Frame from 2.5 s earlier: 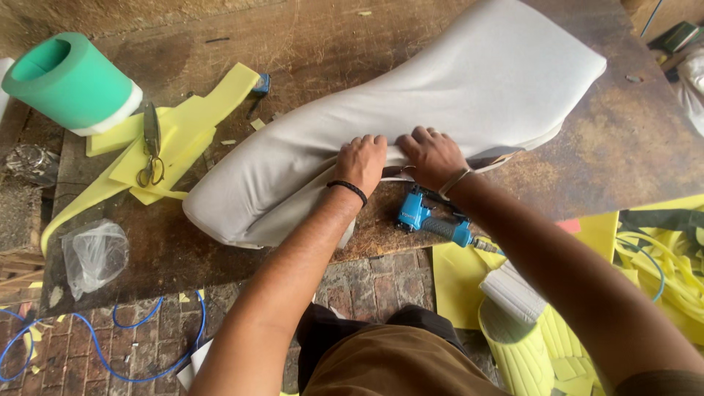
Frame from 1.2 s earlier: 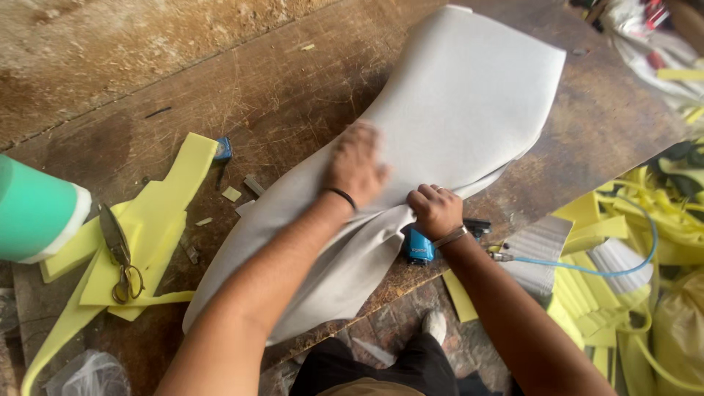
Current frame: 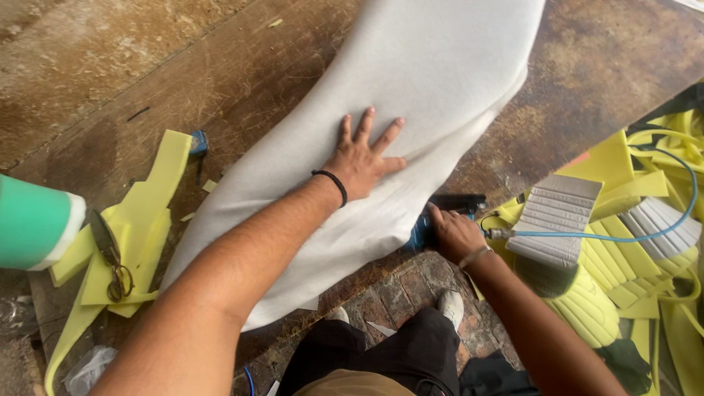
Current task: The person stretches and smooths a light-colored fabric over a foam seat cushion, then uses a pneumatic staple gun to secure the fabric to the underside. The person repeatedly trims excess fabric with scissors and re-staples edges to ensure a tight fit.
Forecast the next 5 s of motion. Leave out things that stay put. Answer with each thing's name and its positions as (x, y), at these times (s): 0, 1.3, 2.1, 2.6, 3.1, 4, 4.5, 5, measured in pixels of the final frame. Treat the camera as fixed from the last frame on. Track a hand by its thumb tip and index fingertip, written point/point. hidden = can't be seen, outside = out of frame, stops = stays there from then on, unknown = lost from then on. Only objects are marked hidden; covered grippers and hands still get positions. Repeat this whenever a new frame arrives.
seat cushion with light grey fabric cover: (380, 137) (374, 138) (374, 139) (375, 137) (371, 135) (365, 145) stops
blue pneumatic staple gun: (438, 222) (422, 198) (418, 201) (421, 203) (421, 208) (530, 234) (529, 229) (448, 257)
left hand: (370, 162)/(405, 162) (367, 164)/(397, 154) (368, 167)/(416, 131) (367, 165)/(410, 132) (361, 166)/(410, 137) (482, 238)/(495, 192) (487, 272)/(489, 241) (399, 258)/(433, 281)
right hand: (424, 243)/(431, 198) (432, 220)/(424, 182) (421, 223)/(413, 185) (424, 225)/(418, 190) (421, 221)/(417, 191) (529, 234)/(507, 221) (538, 231)/(515, 220) (464, 256)/(435, 242)

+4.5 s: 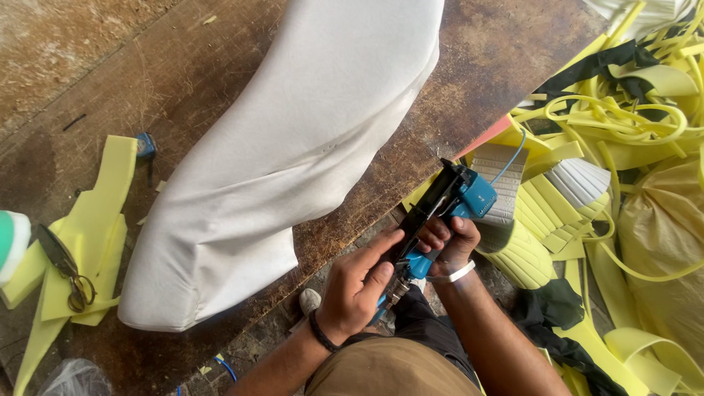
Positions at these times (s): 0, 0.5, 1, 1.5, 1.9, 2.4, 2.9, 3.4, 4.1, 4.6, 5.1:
seat cushion with light grey fabric cover: (308, 137) (308, 137) (308, 137) (321, 166) (318, 164) (329, 162) (331, 164) (356, 147) (361, 172) (346, 168) (328, 150)
blue pneumatic staple gun: (440, 218) (342, 264) (240, 294) (276, 154) (296, 124) stops
left hand: (392, 262)/(398, 232) (318, 255)/(356, 274) (255, 288)/(295, 292) (265, 296)/(245, 280) (237, 298)/(222, 285) (240, 297)/(198, 267) (274, 311)/(270, 306) (205, 289)/(209, 278) (266, 260)/(271, 207) (243, 271)/(231, 232) (232, 263)/(215, 227)
right hand: (457, 218)/(438, 210) (382, 248)/(359, 237) (310, 253)/(286, 255) (316, 165)/(309, 134) (331, 158)/(335, 139) (274, 264)/(272, 269) (281, 279)/(279, 281) (305, 232)/(299, 237) (258, 235)/(263, 235) (282, 246)/(270, 238) (248, 263)/(246, 259)

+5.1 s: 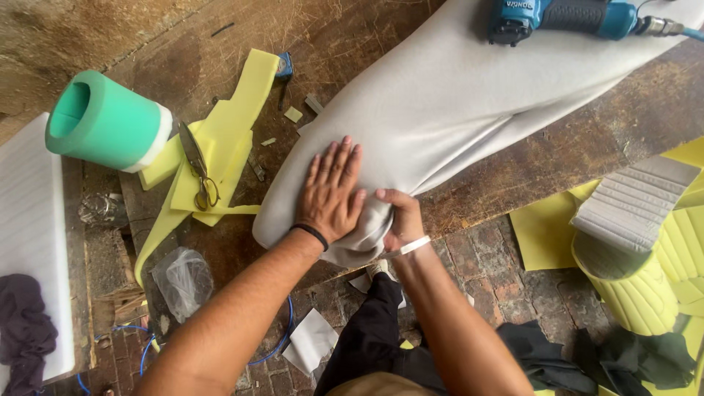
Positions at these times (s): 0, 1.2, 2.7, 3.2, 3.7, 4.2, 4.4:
seat cushion with light grey fabric cover: (462, 88) (446, 79) (447, 84) (445, 74) (439, 70) (443, 65) (446, 59)
blue pneumatic staple gun: (556, 13) (556, 13) outside outside (427, 201) (395, 187) (400, 184)
left hand: (360, 182)/(351, 140) (343, 170)/(360, 150) (344, 158)/(372, 133) (342, 151)/(370, 131) (341, 144)/(365, 131) (345, 139)/(369, 126) (348, 139)/(371, 125)
right hand: (374, 187)/(364, 184) (357, 165)/(360, 156) (541, 3)/outside (514, 40)/outside (407, 223)/(410, 204) (372, 202)/(374, 192) (375, 200)/(378, 184)

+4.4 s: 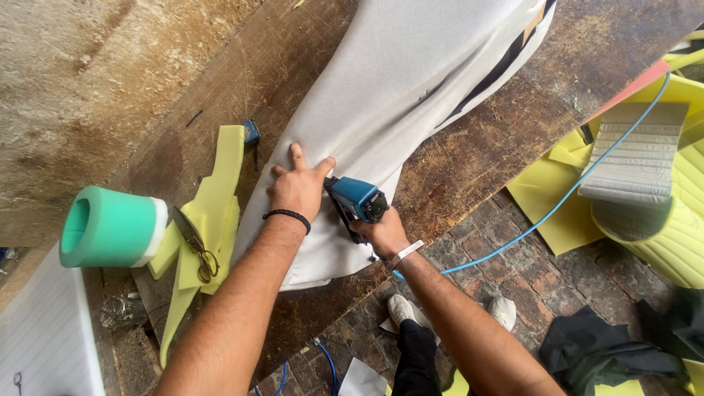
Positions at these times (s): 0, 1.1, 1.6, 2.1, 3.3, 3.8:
seat cushion with light grey fabric cover: (380, 88) (397, 98) (399, 117) (405, 122) (420, 122) (420, 122)
blue pneumatic staple gun: (357, 207) (427, 195) (427, 226) stops
large brass-handled scissors: (197, 245) (197, 245) (197, 245) (197, 245) (309, 232) (537, 181)
left hand: (312, 181)/(330, 162) (326, 202)/(339, 169) (287, 239)/(263, 217) (326, 268)/(298, 239) (353, 244)/(350, 234) (473, 184)/(479, 190)
right hand: (354, 228)/(354, 213) (430, 212)/(414, 182) (409, 236)/(408, 210) (368, 226)/(364, 243) (396, 265)/(381, 267) (612, 208)/(619, 198)

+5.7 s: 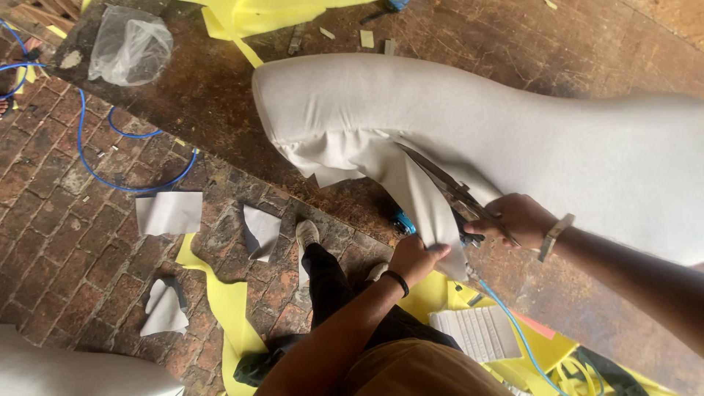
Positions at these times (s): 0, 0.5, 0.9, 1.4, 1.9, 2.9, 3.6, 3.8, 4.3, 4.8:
seat cushion with light grey fabric cover: (506, 160) (504, 156) (484, 141) (479, 132) (469, 123) (467, 134) (455, 128) (459, 127) (439, 112) (439, 112)
large brass-handled scissors: (456, 196) (465, 183) (450, 170) (435, 156) (398, 157) (351, 162) (348, 158) (347, 156) (285, 36) (298, 14)
grey fabric offcut with dark backing: (424, 204) (400, 179) (406, 193) (396, 197) (390, 205) (393, 221) (353, 221) (339, 207) (243, 170) (142, 26)
left hand: (448, 245)/(443, 247) (416, 165)/(408, 166) (406, 182)/(407, 176) (411, 199)/(410, 199) (419, 215)/(416, 217) (425, 239)/(423, 237) (321, 185)/(329, 187) (318, 199)/(325, 184) (210, 133)/(212, 140) (189, 66)/(150, 42)
right hand: (468, 229)/(484, 232) (500, 220)/(517, 221) (480, 200)/(501, 190) (477, 186)/(499, 171) (433, 188)/(451, 173) (389, 190)/(408, 177) (387, 182)/(406, 171) (380, 184)/(398, 172) (315, 77)/(326, 91) (295, 43)/(309, 48)

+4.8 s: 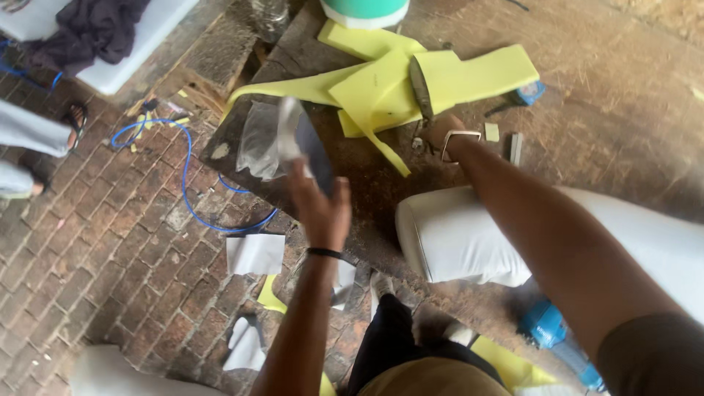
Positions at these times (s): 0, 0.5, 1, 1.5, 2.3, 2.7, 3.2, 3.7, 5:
seat cushion with light grey fabric cover: (605, 253) (628, 252) (616, 241) (622, 247) (616, 264) (620, 262) (643, 269) (638, 266) (617, 250)
blue pneumatic staple gun: (556, 335) (556, 335) (556, 335) (556, 335) (517, 303) (475, 314) (456, 266) (442, 267) (437, 274)
large brass-handled scissors: (424, 101) (416, 89) stops
grey fabric offcut with dark backing: (306, 148) (331, 150) stops
left hand: (339, 179)/(307, 159) (471, 209)/(478, 171) (462, 206)/(482, 168) (463, 227)/(499, 205) (451, 212)/(488, 198) (449, 208)/(491, 194) (454, 216)/(499, 200) (443, 209)/(497, 198) (430, 218)/(470, 187)
right hand: (416, 128)/(428, 131) (508, 272)/(494, 279) (482, 232)/(458, 218) (469, 222)/(457, 205) (497, 320)/(531, 302) (471, 312)/(458, 300) (460, 273)/(448, 253) (448, 268)/(434, 253) (445, 270)/(425, 257)

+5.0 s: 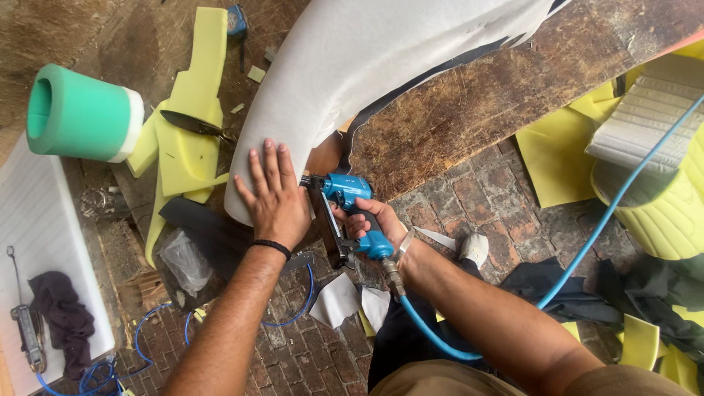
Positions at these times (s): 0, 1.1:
seat cushion with light grey fabric cover: (380, 38) (405, 36)
left hand: (305, 189)/(282, 145) (290, 171)/(286, 129)
right hand: (361, 199)/(339, 211) (354, 223)/(354, 221)

